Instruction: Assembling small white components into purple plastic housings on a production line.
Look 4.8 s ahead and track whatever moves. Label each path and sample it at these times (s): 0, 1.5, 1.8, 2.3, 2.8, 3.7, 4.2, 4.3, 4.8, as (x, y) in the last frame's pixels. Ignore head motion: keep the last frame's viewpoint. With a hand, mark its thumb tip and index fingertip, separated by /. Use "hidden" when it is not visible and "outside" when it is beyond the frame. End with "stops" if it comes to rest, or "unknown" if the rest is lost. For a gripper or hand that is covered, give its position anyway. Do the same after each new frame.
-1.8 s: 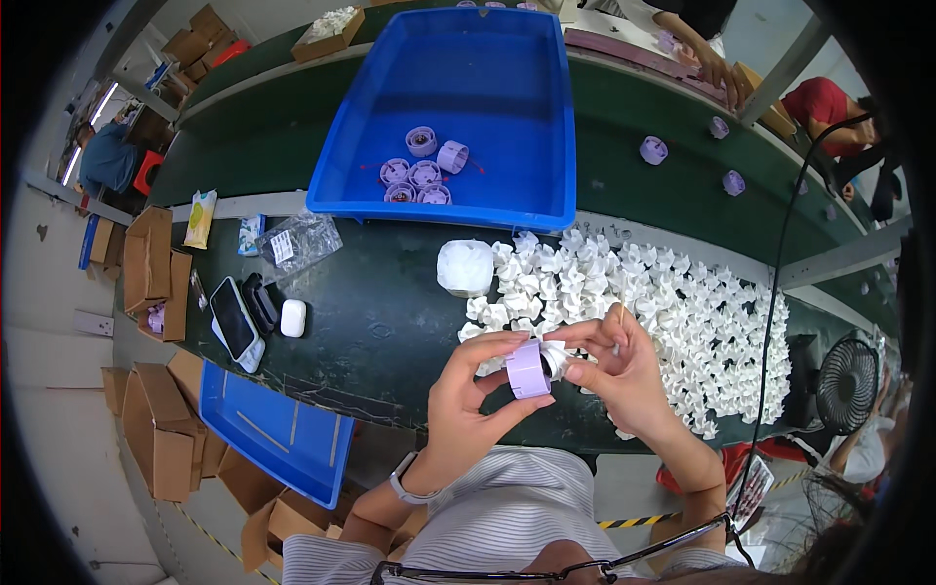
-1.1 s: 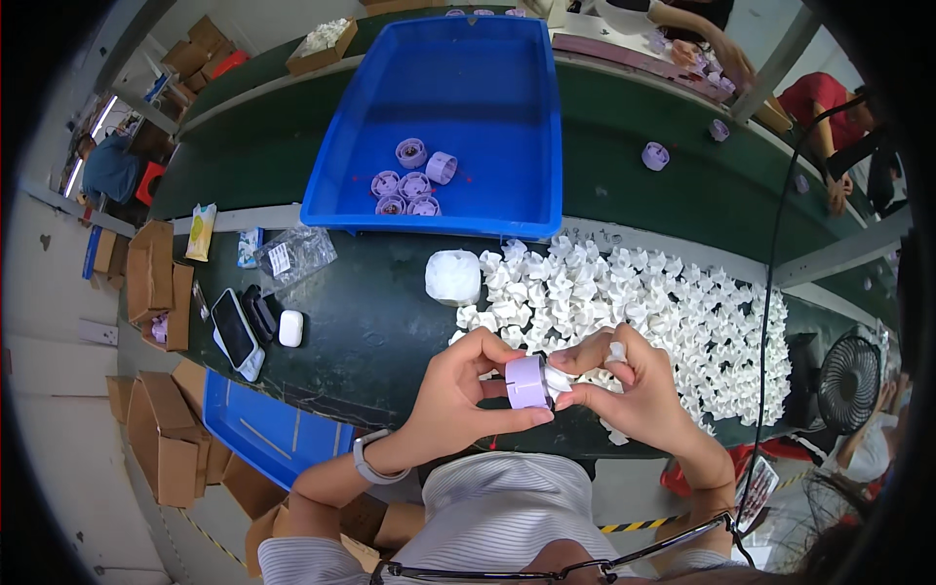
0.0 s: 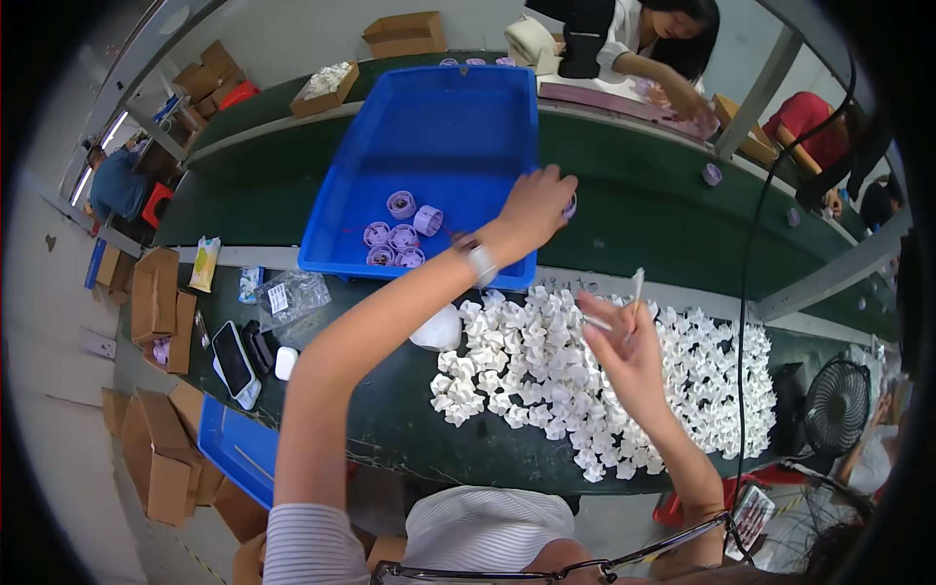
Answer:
purple plastic housing: (567, 206) (529, 222) stops
purple plastic housing: (427, 219) (468, 381) (484, 400) (477, 407) (403, 389) (427, 402) (452, 411) (453, 415) (485, 416)
thin applicator swab: (638, 288) (546, 401) (522, 405) (507, 411) (541, 352) (541, 348) (560, 355) (557, 362) (590, 381)
small white plastic component: hidden hidden hidden hidden hidden (490, 388) (489, 401) (493, 406) (518, 415)
left hand: (564, 220)/(568, 197) (488, 418)/(456, 355) (506, 440)/(470, 375) (502, 447)/(466, 381) (435, 418)/(389, 372) (466, 430)/(426, 380) (493, 439)/(456, 388) (495, 444)/(460, 391) (519, 446)/(501, 392)
right hand: (592, 327)/(624, 327) (554, 394)/(545, 400) (537, 414)/(535, 409) (524, 426)/(524, 414) (526, 369)/(530, 389) (499, 384)/(534, 368) (499, 409)/(543, 386) (501, 419)/(544, 395) (523, 427)/(549, 395)

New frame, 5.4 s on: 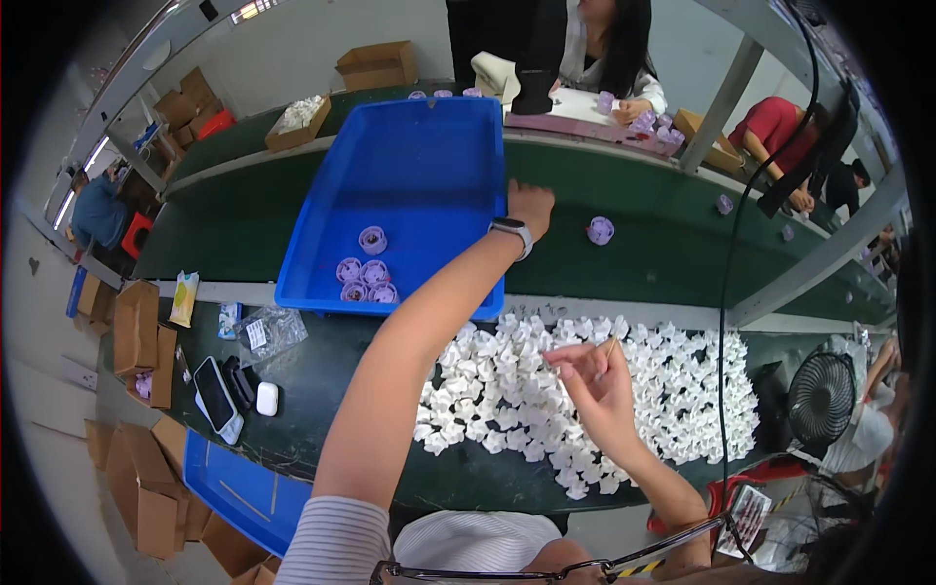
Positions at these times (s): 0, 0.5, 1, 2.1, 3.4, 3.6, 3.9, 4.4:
purple plastic housing: (508, 315) (543, 232) stops
purple plastic housing: (354, 292) (354, 292) (407, 277) (454, 419) (416, 430) (409, 433) (408, 436) (434, 427)
thin applicator swab: (614, 336) (609, 361) (553, 363) (528, 415) (560, 357) (558, 358) (555, 358) (549, 359)
left hand: (537, 215)/(542, 201) (393, 274)/(371, 248) (412, 292)/(412, 256) (491, 440)/(464, 380) (457, 462)/(435, 400) (444, 460)/(423, 405) (443, 461)/(422, 407) (472, 458)/(444, 402)
right hand: (566, 370)/(595, 368) (577, 386)/(597, 390) (555, 377)/(549, 400) (537, 422)/(533, 410) (530, 384)/(543, 382) (516, 392)/(532, 368) (513, 373)/(532, 349) (508, 400)/(538, 386)

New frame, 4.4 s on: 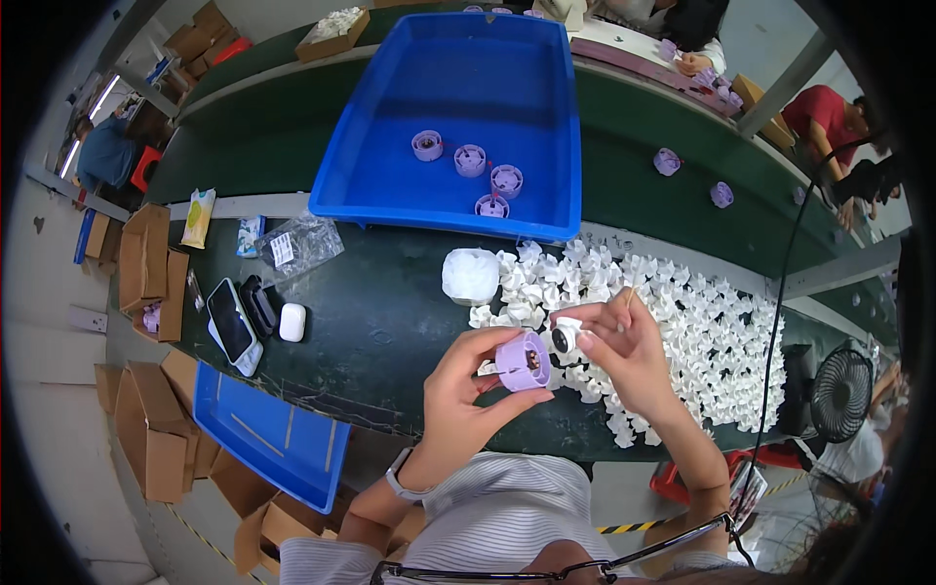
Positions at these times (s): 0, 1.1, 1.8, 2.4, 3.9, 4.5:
purple plastic housing: (522, 361) (583, 381) (639, 138) (658, 144) stops
purple plastic housing: (493, 208) (493, 208) (493, 208) (493, 208) (564, 362) (532, 361)
thin applicator swab: (630, 294) (658, 336) (695, 271) (658, 299) (583, 366) (639, 300)
small white plastic component: (566, 335) (588, 381) hidden hidden hidden hidden
left hand: (539, 398)/(514, 331) (578, 414)/(562, 365) (596, 155)/(612, 129) (513, 218)/(499, 160) (574, 397)/(562, 329) (548, 400)/(521, 330)
right hand: (582, 335)/(615, 322) (598, 394)/(633, 367) (647, 302)/(673, 306) (656, 313)/(646, 335) (609, 378)/(616, 365) (620, 326)/(631, 320)

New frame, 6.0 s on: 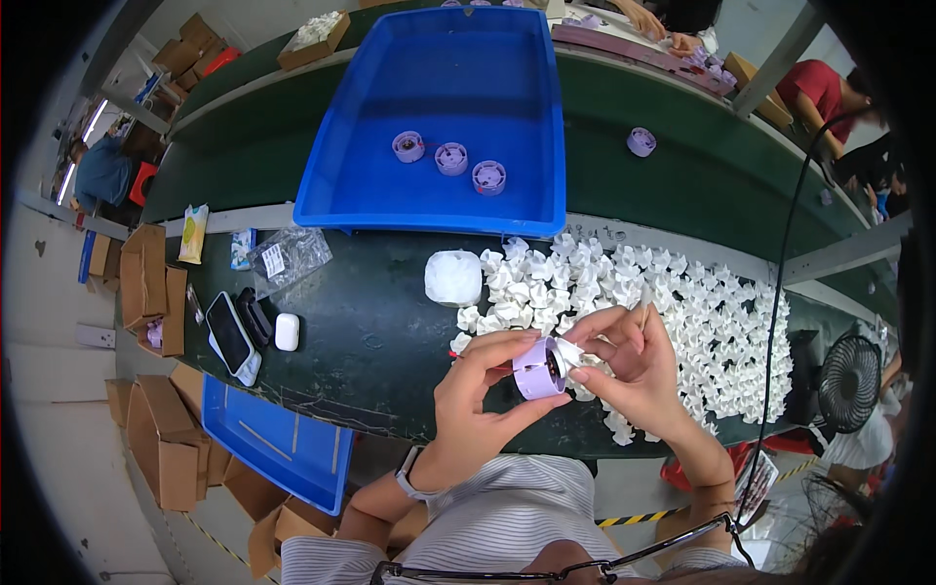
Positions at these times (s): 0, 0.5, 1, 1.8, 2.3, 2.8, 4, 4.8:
purple plastic housing: (538, 369) (580, 373) (608, 274) (629, 136) stops
purple plastic housing: (488, 177) (488, 177) (488, 177) (524, 150) (548, 365) (543, 372) (506, 373) (539, 378)
thin applicator swab: (645, 304) (656, 325) (672, 277) (619, 321) (577, 352) (559, 366) (627, 289) (643, 310)
small white plastic component: (567, 357) (587, 370) hidden hidden hidden hidden hidden hidden
small white plastic component: hidden hidden hidden hidden hidden hidden (574, 331) (579, 370)
left hand: (553, 400)/(529, 341) (583, 400)/(571, 340) (578, 135)/(589, 117) (529, 186)/(514, 143) (561, 402)/(529, 330) (557, 411)/(526, 340) (529, 407)/(495, 344) (554, 404)/(540, 351)
right hand: (577, 370)/(626, 347) (592, 378)/(637, 347) (625, 306)/(656, 310) (636, 300)/(617, 326) (596, 365)/(595, 354) (588, 378)/(591, 369) (582, 340)/(620, 322) (582, 373)/(628, 349)

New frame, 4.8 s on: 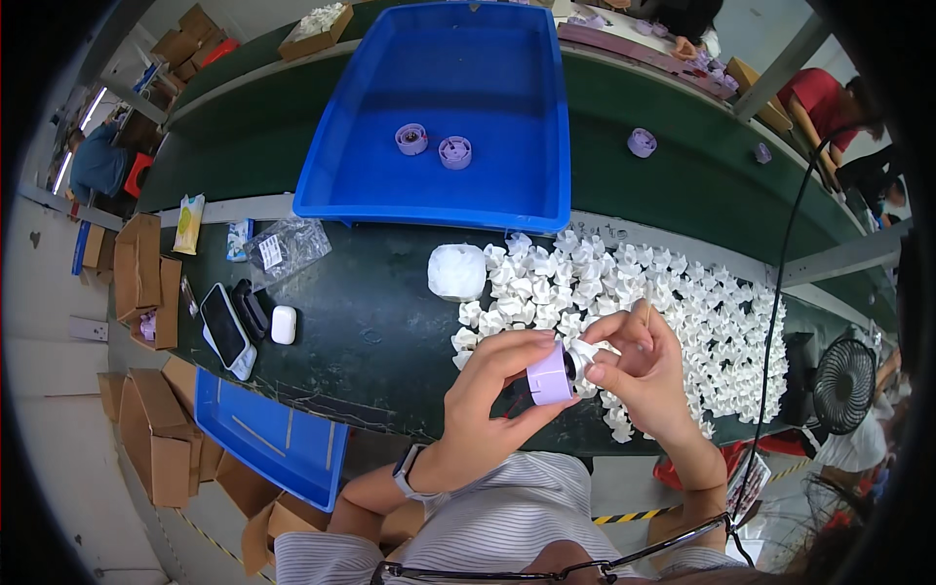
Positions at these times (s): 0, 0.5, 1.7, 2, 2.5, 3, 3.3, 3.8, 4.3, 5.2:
purple plastic housing: (550, 373) (555, 377) (660, 181) (672, 149) stops
purple plastic housing: (411, 139) (411, 139) (411, 139) (394, 133) (364, 122) (428, 333) (503, 349) (507, 353) (439, 345) (499, 356)
thin applicator swab: (648, 307) (662, 318) (570, 283) (551, 276) (478, 263) (553, 287) (544, 334) (537, 356) (555, 276) (612, 297)
left hand: (557, 400)/(545, 346) (568, 405)/(557, 346) (573, 131)/(569, 115) (427, 158)/(434, 125) (384, 135)/(366, 98) (463, 357)/(421, 291) (522, 381)/(500, 306) (530, 387)/(509, 310) (472, 370)/(439, 312) (522, 388)/(489, 330)
right hand: (587, 369)/(632, 345) (588, 376)/(642, 357) (646, 287)/(632, 306) (565, 284)/(562, 284) (504, 276)/(496, 266) (564, 299)/(560, 292) (574, 341)/(571, 329) (571, 361)/(569, 349) (541, 300)/(556, 296) (544, 360)/(592, 333)

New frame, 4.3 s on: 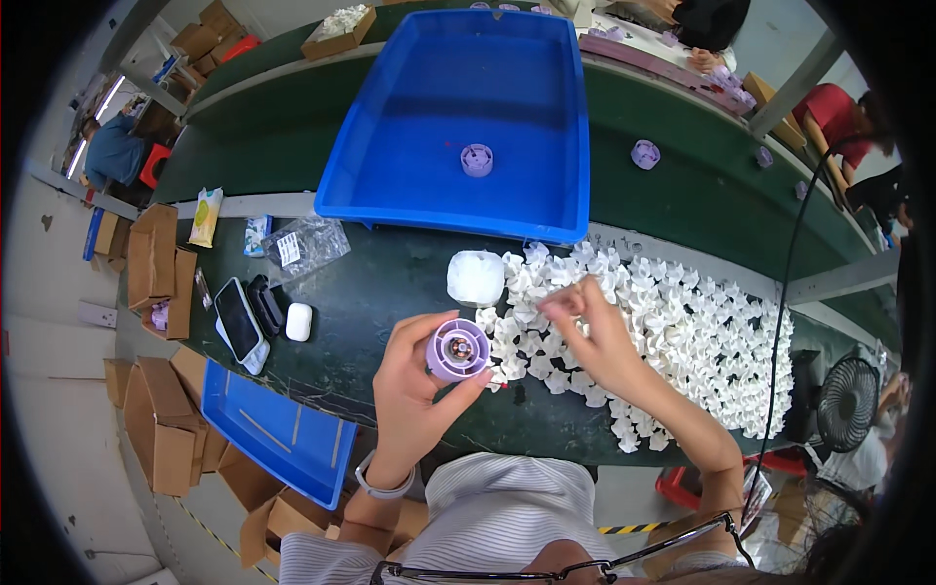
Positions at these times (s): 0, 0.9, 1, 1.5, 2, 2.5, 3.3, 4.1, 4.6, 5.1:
purple plastic housing: (458, 350) (516, 362) (520, 364) (542, 389) (649, 157) stops
purple plastic housing: (477, 159) (477, 159) (477, 159) (477, 159) (477, 159) (494, 192) (556, 326) (570, 351) (516, 353) (545, 362)
thin applicator swab: (570, 287) (626, 309) (626, 312) (598, 368) (714, 254) (715, 277) (611, 331) (591, 357) (629, 310) (668, 304)
small white plastic component: hidden (548, 352) (551, 357) (559, 385) hidden hidden hidden hidden hidden hidden
left hand: (486, 376)/(457, 317) (535, 395)/(505, 337) (537, 398)/(507, 339) (551, 424)/(531, 362) (621, 174)/(620, 143) (555, 156)/(554, 116) (565, 356)/(521, 300) (573, 390)/(542, 334) (526, 385)/(483, 344) (551, 396)/(526, 347)
right hand: (556, 309)/(570, 306) (557, 368)/(605, 344) (557, 372)/(607, 348) (567, 408)/(592, 372) (662, 285)/(686, 292) (716, 299)/(689, 322) (622, 341)/(619, 331) (618, 364)/(622, 359) (618, 350)/(641, 329) (614, 359)/(654, 341)

